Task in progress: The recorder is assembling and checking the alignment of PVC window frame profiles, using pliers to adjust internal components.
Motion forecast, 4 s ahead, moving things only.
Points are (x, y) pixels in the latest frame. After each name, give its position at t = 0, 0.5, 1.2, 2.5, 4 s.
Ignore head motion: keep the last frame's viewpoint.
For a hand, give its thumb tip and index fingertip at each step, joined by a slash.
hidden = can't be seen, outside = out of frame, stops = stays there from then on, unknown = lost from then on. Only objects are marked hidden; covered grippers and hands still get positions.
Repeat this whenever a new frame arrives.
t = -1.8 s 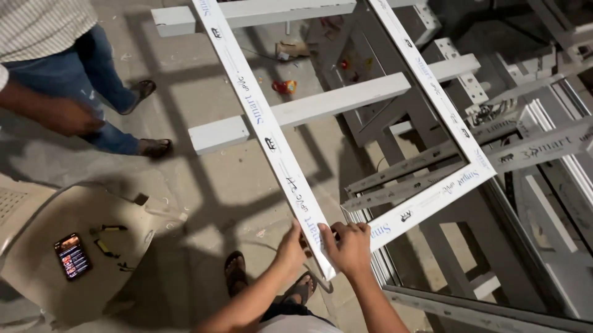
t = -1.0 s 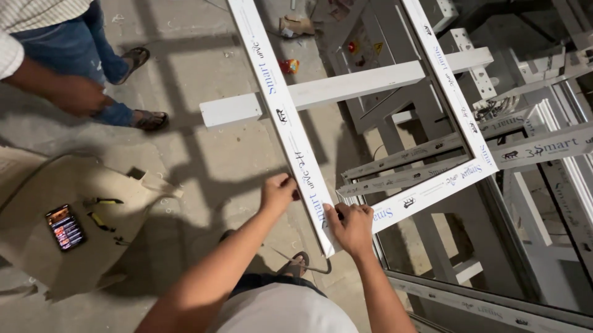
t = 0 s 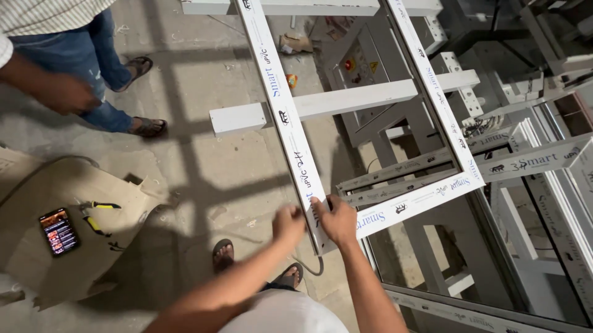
white uPVC window frame: (357, 111) (352, 108) (355, 86) (357, 82) (375, 126)
dark grey sealing strip: (315, 270) (318, 274) (321, 263) (321, 262) (308, 201)
left hand: (304, 207)/(301, 209) (276, 144)/(277, 146) (276, 148)/(278, 152) (305, 194)/(299, 200) (299, 169)/(298, 172)

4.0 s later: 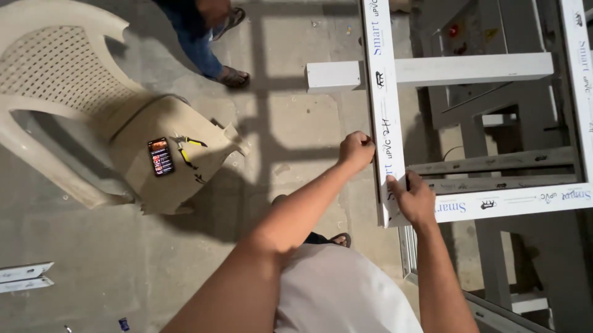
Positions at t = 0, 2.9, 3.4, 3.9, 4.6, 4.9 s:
white uPVC window frame: (482, 106) outside outside outside outside outside
left hand: (374, 142)/(372, 144) outside outside outside unknown

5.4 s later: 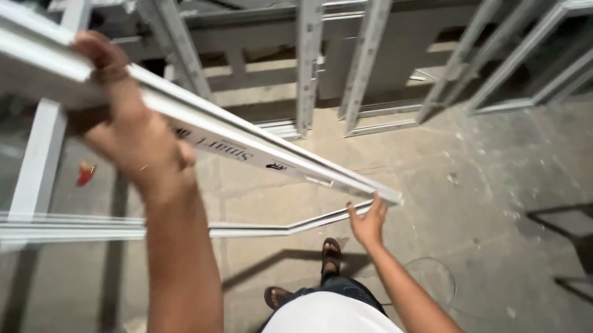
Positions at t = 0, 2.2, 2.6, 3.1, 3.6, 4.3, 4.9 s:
white uPVC window frame: (204, 166) (512, 87) outside (431, 103) (310, 120) (247, 87) (270, 69)
left hand: (104, 52)/(138, 70) (309, 223)/(308, 224) outside (333, 2)/outside (224, 95)/(239, 95) (180, 97)/(183, 91) (212, 68)/(206, 62)
right hand: (350, 204)/(376, 191) (427, 176)/(445, 117) outside (544, 178)/(521, 165) (419, 148)/(404, 141) (333, 111)/(329, 96) (353, 97)/(349, 86)

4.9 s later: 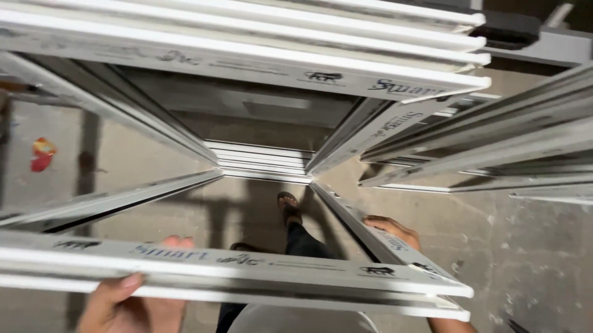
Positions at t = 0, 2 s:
white uPVC window frame: (250, 245) (212, 124)
right hand: (372, 247)/(369, 224) (482, 107)/(542, 64)

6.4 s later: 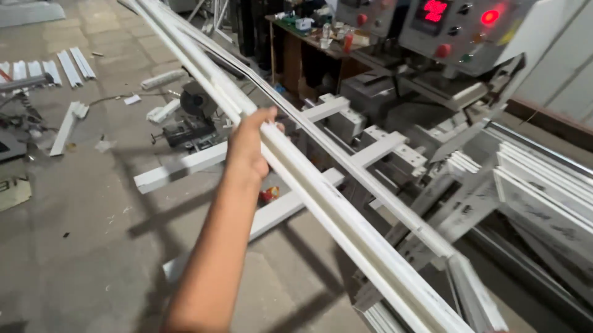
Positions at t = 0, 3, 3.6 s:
white uPVC window frame: (324, 176) (243, 172) (221, 167)
yellow and black pliers: hidden (183, 304) (243, 270)
left hand: (271, 110)/(267, 116) (171, 298)/(192, 301) (214, 252)/(253, 277)
right hand: outside/(494, 320) (277, 269)/(294, 264) (235, 281)/(233, 233)

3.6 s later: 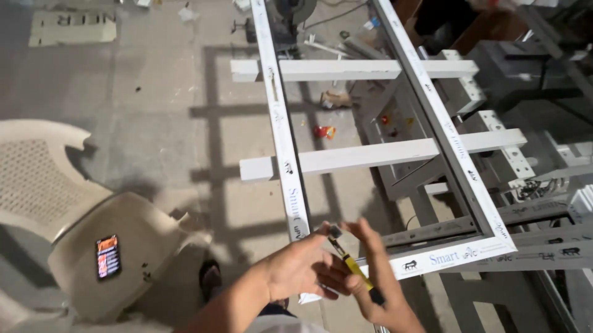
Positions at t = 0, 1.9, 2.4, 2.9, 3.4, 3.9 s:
white uPVC window frame: (371, 134) (433, 201) (425, 197) (416, 190) stops
yellow and black pliers: (352, 266) outside outside outside outside outside
left hand: (322, 227)/(354, 272) (421, 171)/(416, 169) (419, 172)/(417, 171) (410, 165)/(410, 168) stops
right hand: (341, 275)/(359, 224) outside outside outside unknown

